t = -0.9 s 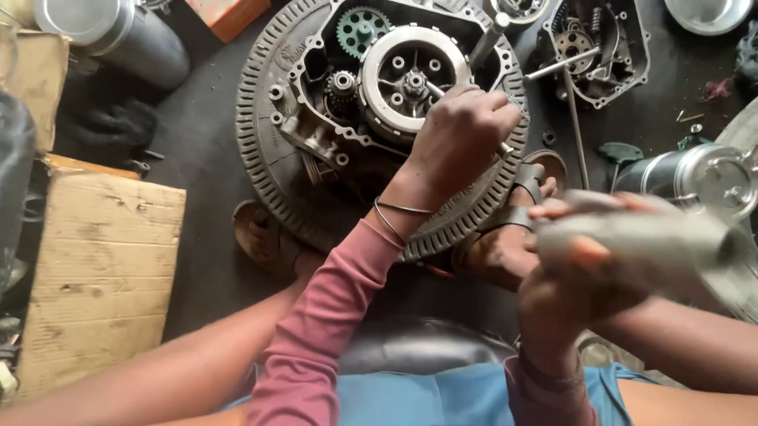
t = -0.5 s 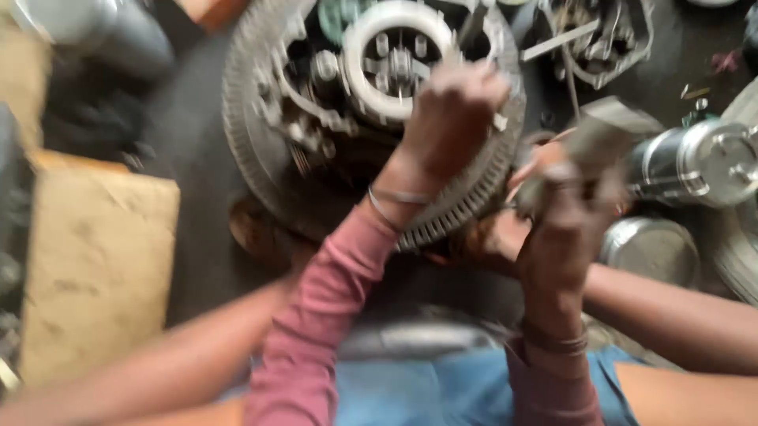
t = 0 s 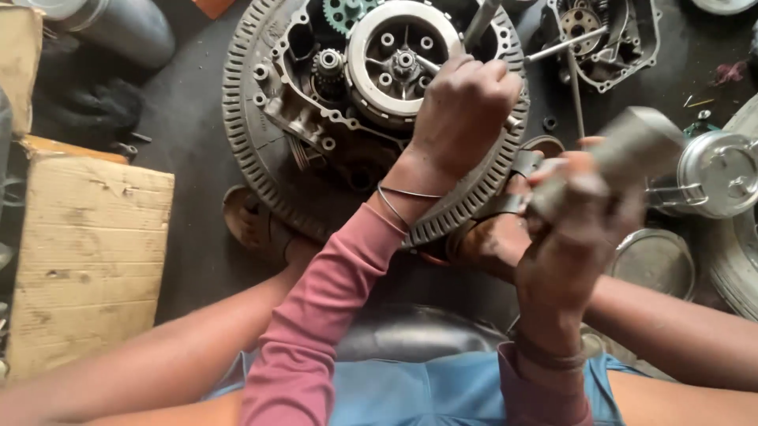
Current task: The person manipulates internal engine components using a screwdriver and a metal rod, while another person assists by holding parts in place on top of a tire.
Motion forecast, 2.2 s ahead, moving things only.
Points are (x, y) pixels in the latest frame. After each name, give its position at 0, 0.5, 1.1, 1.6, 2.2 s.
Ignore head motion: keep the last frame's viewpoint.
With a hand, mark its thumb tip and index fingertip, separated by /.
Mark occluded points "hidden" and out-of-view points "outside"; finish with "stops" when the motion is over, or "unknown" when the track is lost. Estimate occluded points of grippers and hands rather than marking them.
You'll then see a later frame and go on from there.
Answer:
thick metal cylinder: (610, 163) (648, 195) (535, 128) (627, 153) (652, 131)
thin metal screwdriver rod: (465, 91) (468, 96) (463, 79) (487, 77) (481, 62)
left hand: (494, 94)/(496, 105) (499, 91)/(499, 98) (505, 69)/(502, 74) (515, 39)/outside (506, 42)/outside
right hand: (574, 175)/(583, 158) (592, 189)/(610, 166) (528, 146)/(542, 130) (624, 155)/(611, 133) (654, 127)/(617, 131)

